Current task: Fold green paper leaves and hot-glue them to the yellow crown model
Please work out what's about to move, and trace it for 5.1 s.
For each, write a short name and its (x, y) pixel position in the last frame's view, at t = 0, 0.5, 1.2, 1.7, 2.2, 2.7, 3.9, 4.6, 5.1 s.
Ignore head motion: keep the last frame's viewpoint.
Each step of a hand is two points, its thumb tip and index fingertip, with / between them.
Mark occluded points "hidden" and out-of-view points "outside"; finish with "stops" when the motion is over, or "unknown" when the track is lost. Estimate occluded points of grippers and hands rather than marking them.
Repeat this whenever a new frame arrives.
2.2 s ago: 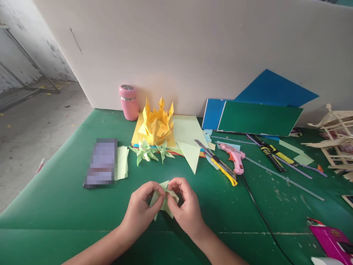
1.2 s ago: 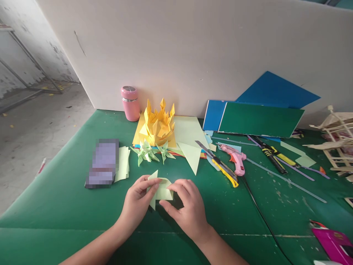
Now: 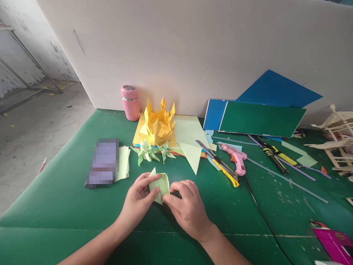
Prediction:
light green folded paper leaf: (161, 186) (160, 187) (162, 190) (161, 189) (162, 189) (162, 198) (165, 194) (166, 193) (164, 188)
left hand: (160, 187)/(162, 177) (159, 187)/(162, 178) (163, 192)/(164, 183) (161, 189)/(162, 183) (162, 191)/(163, 179) (163, 189)/(153, 177) (164, 187)/(159, 190) (158, 187)/(158, 187) (147, 194)/(162, 203)
right hand: (170, 194)/(165, 201) (168, 196)/(164, 203) (169, 194)/(166, 200) (172, 198)/(168, 192) (167, 191)/(171, 203) (168, 195)/(177, 207) (170, 191)/(173, 199) (172, 188)/(171, 192) (184, 189)/(171, 196)

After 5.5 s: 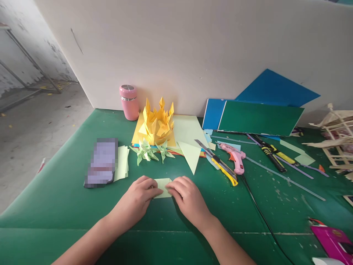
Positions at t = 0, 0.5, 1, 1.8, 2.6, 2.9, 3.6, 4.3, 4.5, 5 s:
left hand: (150, 189)/(165, 194) (143, 187)/(157, 191) (157, 198)/(156, 196) (154, 186)/(153, 193) (153, 185)/(153, 194) (153, 183)/(155, 188) (151, 185)/(157, 193) (157, 184)/(157, 189) (156, 182)/(159, 188) (157, 183)/(159, 186)
right hand: (170, 187)/(166, 191) (178, 182)/(172, 187) (167, 195)/(162, 196) (169, 184)/(168, 193) (169, 184)/(170, 192) (169, 183)/(168, 191) (175, 184)/(167, 191) (168, 183)/(162, 177) (169, 181)/(163, 180) (170, 182)/(164, 184)

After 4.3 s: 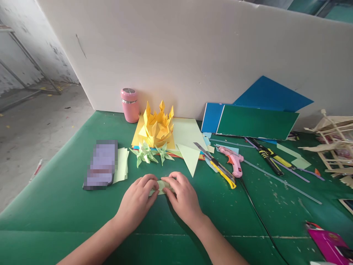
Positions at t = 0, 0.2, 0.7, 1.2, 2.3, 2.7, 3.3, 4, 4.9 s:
left hand: (156, 187)/(157, 192) (155, 185)/(158, 190) (156, 185)/(159, 189) (151, 184)/(156, 189) (153, 190)/(159, 199) (152, 192)/(159, 199) (155, 193)/(159, 200) (157, 196)/(165, 196) (160, 194)/(160, 195)
right hand: (167, 186)/(161, 180) (169, 184)/(162, 183) (169, 185)/(163, 187) (168, 186)/(164, 192) (165, 191)/(164, 197) (165, 191)/(163, 196) (173, 190)/(163, 192) (170, 191)/(164, 190) (171, 191)/(167, 186)

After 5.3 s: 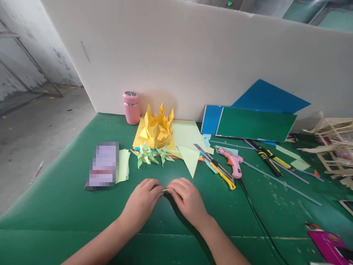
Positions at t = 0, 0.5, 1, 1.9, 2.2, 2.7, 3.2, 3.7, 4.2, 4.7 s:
left hand: (162, 190)/(166, 193) (173, 187)/(171, 196) (171, 183)/(166, 195) (171, 187)/(165, 197) (173, 189)/(167, 197) (171, 185)/(165, 191) (173, 187)/(168, 183) stops
right hand: (169, 188)/(164, 192) (172, 182)/(168, 177) (174, 187)/(172, 170) (172, 193)/(169, 192) (171, 191)/(169, 192) (172, 189)/(174, 182) (173, 191)/(171, 197) (170, 193)/(170, 198) (176, 191)/(171, 198) (178, 192)/(170, 191)

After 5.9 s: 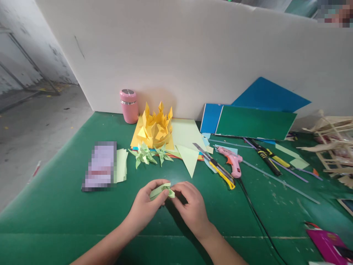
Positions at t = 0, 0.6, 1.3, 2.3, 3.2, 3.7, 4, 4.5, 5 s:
left hand: (172, 190)/(169, 185) (167, 194)/(166, 191) (167, 197)/(167, 190) (168, 194)/(166, 190) (170, 192)/(166, 190) (173, 195)/(169, 193) (173, 194)/(170, 193) (174, 196)/(170, 192) (169, 192)/(163, 191)
right hand: (170, 191)/(169, 195) (168, 196)/(169, 201) (170, 194)/(170, 200) (169, 196)/(168, 201) (170, 195)/(170, 197) (171, 196)/(176, 202) (174, 192)/(178, 201) (174, 190)/(175, 200) (170, 191)/(172, 197)

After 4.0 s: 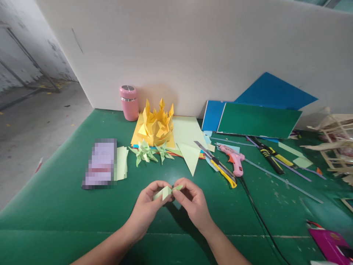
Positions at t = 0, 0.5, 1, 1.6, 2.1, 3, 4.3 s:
left hand: (174, 192)/(170, 190) (175, 194)/(171, 190) (169, 189)/(164, 188) (172, 191)/(166, 186) (171, 186)/(166, 182) (169, 190)/(160, 190) (171, 186)/(164, 193)
right hand: (175, 190)/(178, 199) (174, 188)/(176, 198) (171, 189)/(172, 195) (173, 192)/(169, 191) (175, 192)/(173, 199) (172, 192)/(176, 180) (171, 191)/(170, 190)

